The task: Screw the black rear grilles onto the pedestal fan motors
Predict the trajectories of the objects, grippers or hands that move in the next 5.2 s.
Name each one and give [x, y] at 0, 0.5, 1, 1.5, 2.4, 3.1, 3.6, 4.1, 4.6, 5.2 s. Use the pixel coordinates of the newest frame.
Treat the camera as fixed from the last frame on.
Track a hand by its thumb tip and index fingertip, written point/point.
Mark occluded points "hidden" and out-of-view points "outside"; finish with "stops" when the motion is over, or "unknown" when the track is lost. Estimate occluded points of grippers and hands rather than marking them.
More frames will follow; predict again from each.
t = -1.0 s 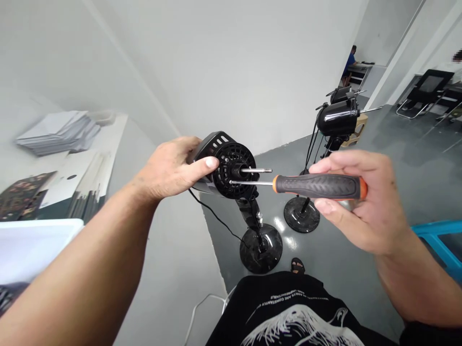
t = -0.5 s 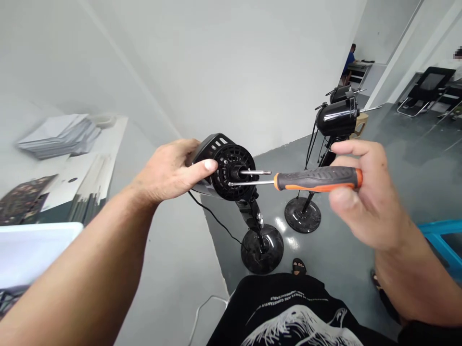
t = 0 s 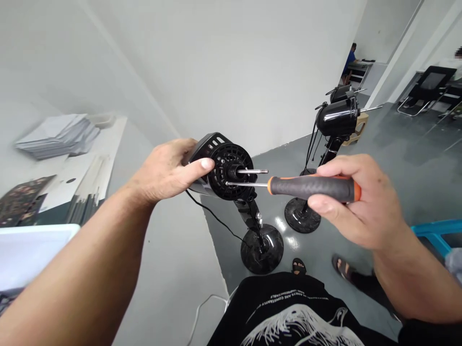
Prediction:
right hand: [314, 192]/[321, 176] [310, 195]/[321, 157] [310, 193]/[319, 167] [308, 192]/[316, 168] [303, 205]/[308, 171] [305, 197]/[316, 167] [305, 196]/[317, 166] [309, 190]/[315, 174] [304, 192]/[315, 163] [307, 193]/[305, 184]

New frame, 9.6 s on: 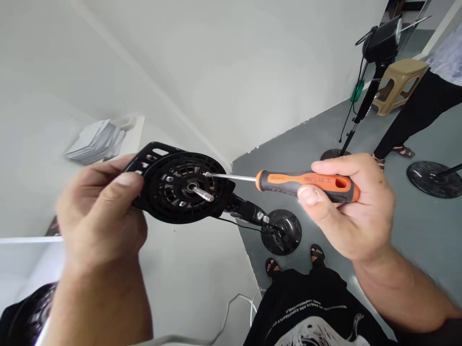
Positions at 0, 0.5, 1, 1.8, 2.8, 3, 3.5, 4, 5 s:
orange and grey screwdriver: [292, 184] [288, 181] [294, 173] [292, 165] [293, 165] [293, 167] [290, 155] [291, 163] [293, 162]
black rear fan grille: [180, 185] [181, 184] [192, 183] [193, 186] [195, 181] stops
left hand: [142, 173]/[139, 160] [164, 180]/[146, 169] [160, 179]/[160, 177] [134, 180]/[163, 178] [135, 174]/[164, 181] [134, 178]/[163, 180] [139, 174]/[164, 179] [138, 176]/[162, 180] [138, 171]/[165, 181]
right hand: [296, 187]/[314, 183] [290, 195]/[305, 177] [300, 181]/[318, 133] [311, 161]/[330, 128] [302, 181]/[319, 138] [304, 177]/[318, 140] [310, 156]/[327, 138] [312, 161]/[326, 138] [308, 164]/[319, 140]

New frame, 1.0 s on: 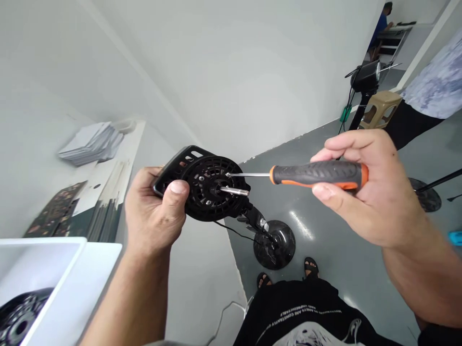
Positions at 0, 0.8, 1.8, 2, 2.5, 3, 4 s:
orange and grey screwdriver: [305, 175] [303, 169] [303, 169] [303, 171] [300, 162] [302, 168] [304, 166]
left hand: [188, 178]/[176, 178] [170, 177]/[181, 180] [167, 172]/[181, 183] [166, 176]/[180, 181] [171, 173]/[180, 180] [171, 174]/[179, 182] [173, 170]/[182, 182]
right hand: [310, 182]/[324, 145] [319, 166]/[333, 142] [311, 182]/[324, 149] [313, 178]/[322, 151] [318, 162]/[329, 149] [320, 165]/[328, 150] [318, 168]/[324, 151]

